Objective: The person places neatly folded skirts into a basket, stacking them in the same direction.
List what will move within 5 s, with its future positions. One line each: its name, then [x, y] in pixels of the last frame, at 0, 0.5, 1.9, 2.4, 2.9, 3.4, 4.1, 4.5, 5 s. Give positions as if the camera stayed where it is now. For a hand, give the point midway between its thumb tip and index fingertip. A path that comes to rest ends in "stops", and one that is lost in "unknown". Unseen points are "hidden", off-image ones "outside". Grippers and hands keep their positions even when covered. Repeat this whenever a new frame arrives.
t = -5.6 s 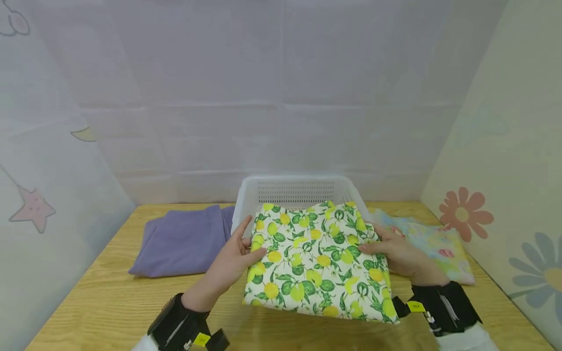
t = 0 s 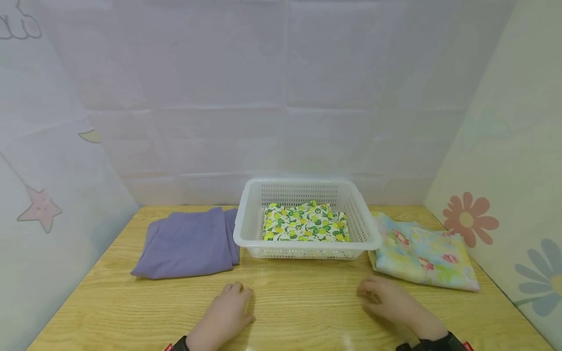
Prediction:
purple folded skirt: [189, 243] [189, 243] [187, 244] [186, 250] [184, 262] [183, 278] [192, 297] [212, 303] [246, 302]
left hand: [258, 309] [257, 307] [218, 242] [218, 250] [217, 266] [218, 285] [227, 307] [243, 317] [279, 316]

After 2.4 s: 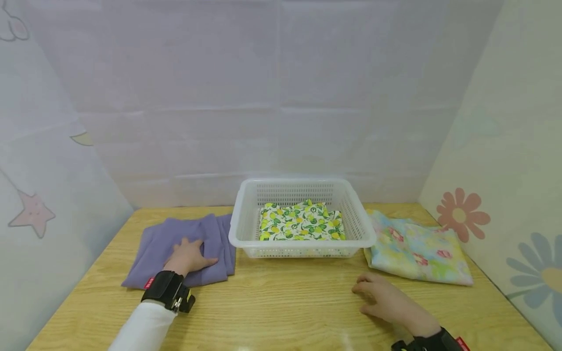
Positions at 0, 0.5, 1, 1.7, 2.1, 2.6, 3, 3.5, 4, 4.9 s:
purple folded skirt: [182, 252] [179, 264] [179, 280] [189, 299] [209, 305] [243, 303] [259, 303] [277, 305] [300, 304] [305, 303]
left hand: [214, 251] [213, 267] [214, 286] [224, 308] [240, 317] [276, 315] [294, 315] [314, 314] [336, 313] [266, 272]
right hand: [363, 306] [363, 306] [363, 306] [362, 306] [362, 306] [362, 307] [363, 309] [363, 310] [364, 309] [376, 267]

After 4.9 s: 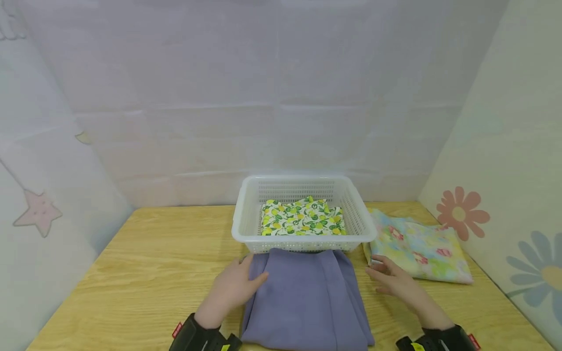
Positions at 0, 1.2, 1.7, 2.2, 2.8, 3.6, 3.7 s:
purple folded skirt: [306, 297] [306, 298] [307, 298] [310, 297] [311, 296] [316, 289] [317, 286]
left hand: [268, 266] [268, 276] [271, 276] [271, 273] [267, 271] [266, 253] [266, 251]
right hand: [376, 263] [356, 288] [350, 291] [349, 286] [352, 279] [361, 268] [362, 267]

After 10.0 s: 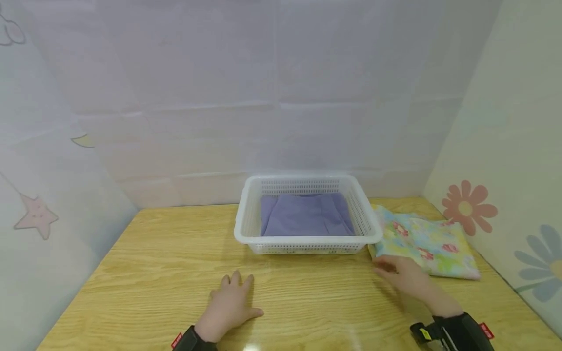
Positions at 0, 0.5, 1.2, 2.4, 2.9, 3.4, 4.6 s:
pastel multicolored folded skirt: [422, 245] [422, 245] [423, 246] [433, 269] [437, 289] [423, 299] [378, 303]
right hand: [378, 268] [397, 232] [395, 238] [404, 262] [406, 282] [396, 300] [348, 306]

